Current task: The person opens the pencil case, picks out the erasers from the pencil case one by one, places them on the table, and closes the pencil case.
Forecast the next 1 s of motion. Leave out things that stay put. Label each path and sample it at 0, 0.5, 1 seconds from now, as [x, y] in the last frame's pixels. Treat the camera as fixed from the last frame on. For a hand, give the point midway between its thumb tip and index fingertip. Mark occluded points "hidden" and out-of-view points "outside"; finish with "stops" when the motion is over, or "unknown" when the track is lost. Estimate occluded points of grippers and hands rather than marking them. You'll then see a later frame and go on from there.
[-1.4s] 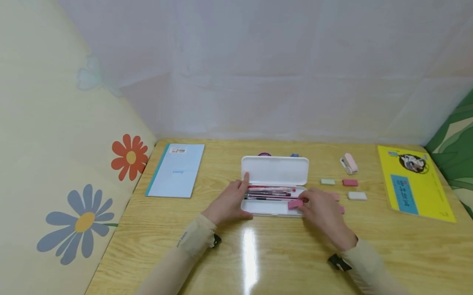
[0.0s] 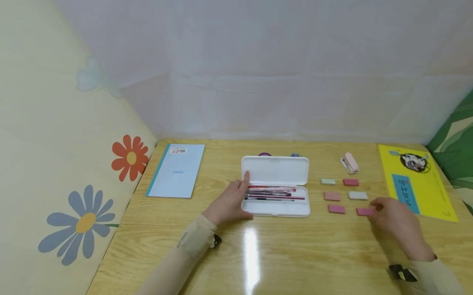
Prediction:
right hand: [349, 206] [295, 170] [291, 171]

